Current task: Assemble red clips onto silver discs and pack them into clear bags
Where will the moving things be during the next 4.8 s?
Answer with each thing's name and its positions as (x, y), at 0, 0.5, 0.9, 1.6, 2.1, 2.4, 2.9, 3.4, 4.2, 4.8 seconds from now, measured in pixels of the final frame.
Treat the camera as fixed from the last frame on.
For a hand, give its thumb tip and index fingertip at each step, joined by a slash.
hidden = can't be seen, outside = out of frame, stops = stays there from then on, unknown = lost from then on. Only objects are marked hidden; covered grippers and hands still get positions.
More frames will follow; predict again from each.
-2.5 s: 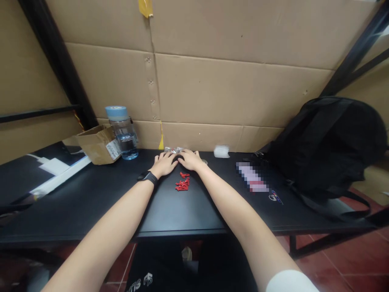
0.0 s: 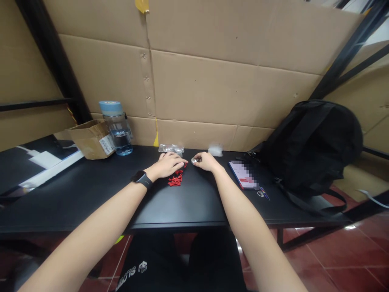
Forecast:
silver disc: (196, 161) (196, 159) (194, 154) (184, 150) (183, 151) (183, 150) (183, 150) (182, 150) (184, 151) (193, 173)
small red clip: (186, 165) (178, 157) (172, 150) (176, 149) (180, 150) (179, 149) (180, 149) (180, 149) (188, 161) (194, 169)
left hand: (183, 163)/(187, 163) (176, 161)/(175, 163) (174, 153)/(175, 151) (175, 150)/(177, 149) (178, 151)/(179, 152) (178, 150)/(180, 152) (179, 152)/(180, 153) (179, 152)/(179, 153) (181, 154)/(183, 152) (181, 171)/(179, 171)
right hand: (194, 164)/(193, 160) (196, 162)/(196, 155) (190, 159)/(191, 152) (181, 154)/(184, 146) (179, 156)/(182, 148) (179, 156)/(182, 148) (179, 155)/(183, 150) (179, 156)/(183, 153) (183, 153)/(182, 157) (195, 166)/(196, 168)

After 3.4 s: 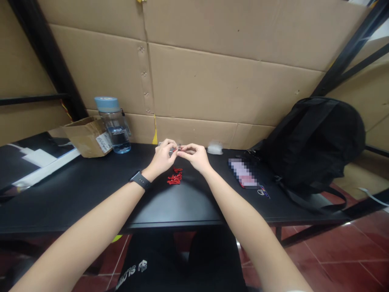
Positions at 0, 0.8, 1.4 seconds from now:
silver disc: (182, 148) (183, 149) (192, 171)
small red clip: (179, 147) (188, 159) (193, 168)
left hand: (178, 150)/(178, 151) (181, 152)/(182, 150) (180, 169)/(179, 169)
right hand: (179, 154)/(182, 151) (182, 151)/(182, 155) (194, 164)/(195, 166)

